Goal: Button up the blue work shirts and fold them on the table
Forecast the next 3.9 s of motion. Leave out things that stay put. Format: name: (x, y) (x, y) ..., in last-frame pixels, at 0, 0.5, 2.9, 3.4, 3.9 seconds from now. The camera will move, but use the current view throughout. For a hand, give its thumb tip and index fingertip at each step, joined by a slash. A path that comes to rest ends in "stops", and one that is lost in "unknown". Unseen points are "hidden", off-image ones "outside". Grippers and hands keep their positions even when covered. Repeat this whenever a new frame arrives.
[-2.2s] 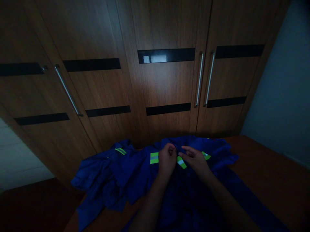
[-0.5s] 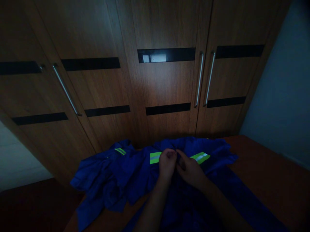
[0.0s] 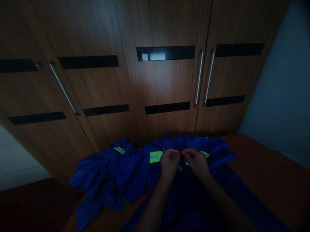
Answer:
blue work shirt with reflective stripe: (183, 184) (182, 185) (190, 188) (190, 186) (190, 185)
left hand: (179, 155)/(179, 154) (173, 154)/(174, 156) (144, 151)/(148, 154) (137, 170)/(138, 164) unknown

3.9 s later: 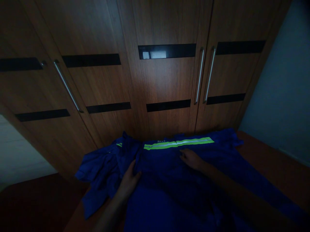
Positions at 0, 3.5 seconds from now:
blue work shirt with reflective stripe: (189, 179) (193, 186)

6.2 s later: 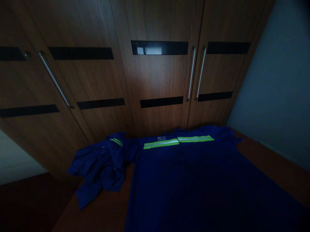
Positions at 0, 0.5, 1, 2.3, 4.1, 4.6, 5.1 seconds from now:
blue work shirt with reflective stripe: hidden (189, 169) (187, 166) (191, 178) (191, 179) (191, 183) (191, 182)

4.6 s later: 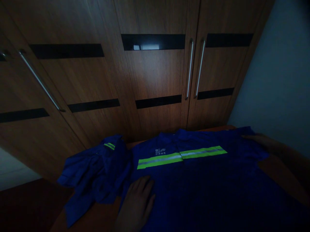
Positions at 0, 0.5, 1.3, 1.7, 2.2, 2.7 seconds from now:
left hand: (152, 196)/(156, 183) (153, 196)/(156, 183) (130, 170)/(129, 159) (127, 153)/(123, 153) (116, 158)/(118, 158) (154, 163)/(156, 159)
right hand: (244, 131)/(244, 137) (219, 158)/(217, 155) (217, 156)/(216, 149) (198, 154)/(199, 158) (199, 157)/(198, 160) (199, 157)/(198, 159)

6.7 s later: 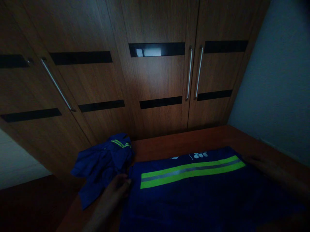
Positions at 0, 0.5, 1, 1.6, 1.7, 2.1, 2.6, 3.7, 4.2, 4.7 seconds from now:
blue work shirt with reflective stripe: (199, 193) (198, 193) (197, 190) (195, 190) (195, 190) (196, 191) (196, 192) (197, 189) (198, 190) (191, 189)
left hand: (130, 177)/(129, 178) (138, 168)/(134, 166) (134, 163)/(134, 159) (166, 182)/(166, 164) (164, 184)/(165, 166) (183, 190)/(179, 170) (205, 219)/(198, 186) (202, 178)/(191, 160) (221, 216)/(205, 185) (186, 189)/(188, 178)

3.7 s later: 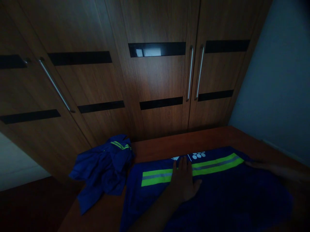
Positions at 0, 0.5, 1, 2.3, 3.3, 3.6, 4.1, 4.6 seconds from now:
blue work shirt with reflective stripe: (199, 192) (200, 193) (193, 193) (172, 196) (173, 184) stops
left hand: (204, 181)/(192, 162) (224, 220)/(207, 188) (188, 193)/(190, 181) (153, 191)/(154, 177) (153, 186)/(152, 170) (149, 187)/(148, 171) (164, 179)/(163, 161) (159, 178)/(152, 163)

